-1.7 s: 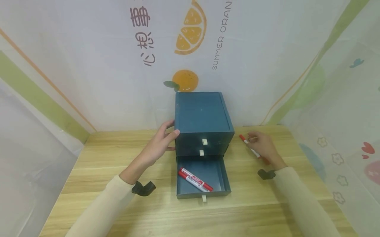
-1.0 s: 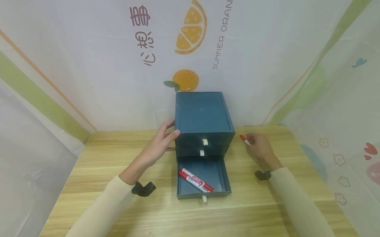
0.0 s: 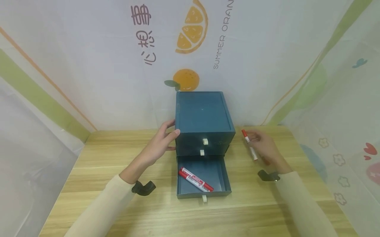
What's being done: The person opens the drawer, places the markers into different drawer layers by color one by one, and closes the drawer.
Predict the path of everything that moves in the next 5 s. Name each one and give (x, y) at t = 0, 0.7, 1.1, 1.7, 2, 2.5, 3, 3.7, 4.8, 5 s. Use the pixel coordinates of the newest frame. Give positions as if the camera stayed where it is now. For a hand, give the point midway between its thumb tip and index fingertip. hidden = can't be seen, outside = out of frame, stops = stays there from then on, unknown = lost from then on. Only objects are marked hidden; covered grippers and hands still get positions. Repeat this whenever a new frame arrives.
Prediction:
white marker with red cap: (249, 145) (256, 133) (249, 138) (217, 162) (205, 169) (203, 172) (204, 175) (204, 180) stops
right hand: (245, 137) (251, 128) (242, 130) (209, 157) (199, 166) (198, 171) (198, 173) (206, 171) (252, 143) (256, 144)

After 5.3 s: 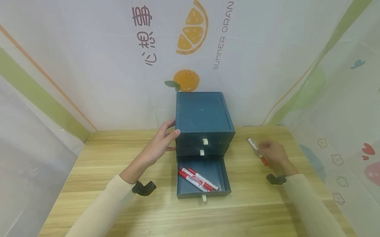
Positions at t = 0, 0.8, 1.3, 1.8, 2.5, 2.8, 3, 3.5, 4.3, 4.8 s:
white marker with red cap: (258, 151) (257, 151) (255, 147) (254, 146) (254, 142) (254, 140) (254, 140) (253, 138) stops
right hand: (255, 149) (252, 150) (252, 146) (249, 145) (248, 141) (248, 139) (249, 139) (248, 138) (245, 138) (244, 135)

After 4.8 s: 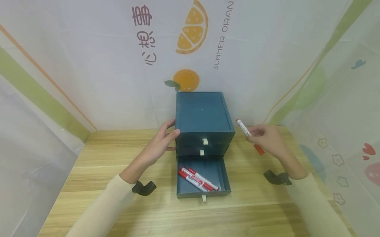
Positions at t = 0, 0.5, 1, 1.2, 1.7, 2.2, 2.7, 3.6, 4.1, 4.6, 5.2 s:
white marker with red cap: (250, 137) (248, 136) (242, 137) (239, 140) (230, 147) (219, 156) (211, 163) (205, 169) (205, 173) stops
right hand: (244, 135) (243, 135) (237, 137) (234, 140) (226, 148) (216, 157) (208, 164) (202, 169) (203, 174) (203, 176) (207, 169)

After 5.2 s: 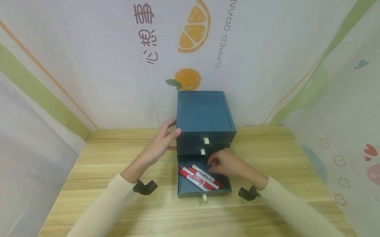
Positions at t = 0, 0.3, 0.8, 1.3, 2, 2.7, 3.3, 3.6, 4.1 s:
blue plastic drawer with white pull tab: (204, 178) (204, 178) (204, 178) (203, 177) (202, 171) (202, 165) (201, 161) (201, 159) hidden
right hand: (207, 169) (217, 169) (230, 189) (230, 192) (228, 183) (226, 170) (224, 161) (223, 158) unknown

